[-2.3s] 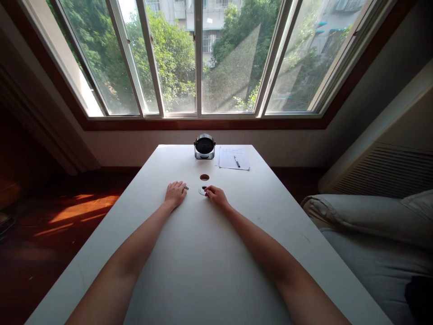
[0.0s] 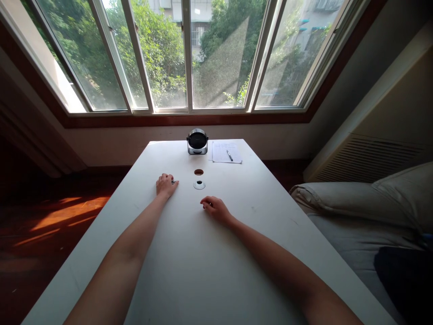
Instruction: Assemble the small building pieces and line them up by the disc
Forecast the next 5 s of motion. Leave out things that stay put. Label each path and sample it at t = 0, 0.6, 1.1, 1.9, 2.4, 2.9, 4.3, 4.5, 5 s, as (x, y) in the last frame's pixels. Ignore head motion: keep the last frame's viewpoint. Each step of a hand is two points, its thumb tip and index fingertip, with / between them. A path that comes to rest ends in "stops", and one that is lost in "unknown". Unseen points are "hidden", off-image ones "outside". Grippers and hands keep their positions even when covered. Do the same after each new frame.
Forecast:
pile of small building pieces: (171, 181) (158, 186) stops
left hand: (178, 181)/(174, 180) (177, 181)/(179, 180) (186, 194)/(188, 192) (192, 201)/(187, 188) (187, 197)/(182, 187) (197, 211)/(196, 194) (194, 205)/(195, 194) unknown
right hand: (206, 204)/(201, 204) (206, 205)/(202, 205) (206, 204)/(202, 204) (202, 209)/(201, 196) stops

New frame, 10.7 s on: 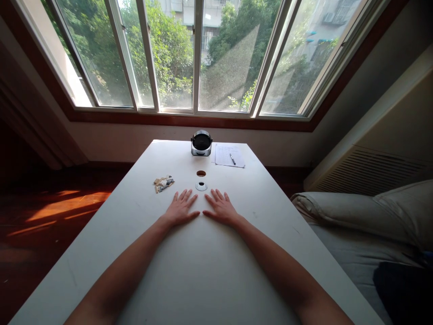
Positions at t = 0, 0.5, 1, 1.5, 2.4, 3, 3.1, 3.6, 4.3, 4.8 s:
small tan building piece: hidden hidden hidden hidden (155, 186) (205, 203) stops

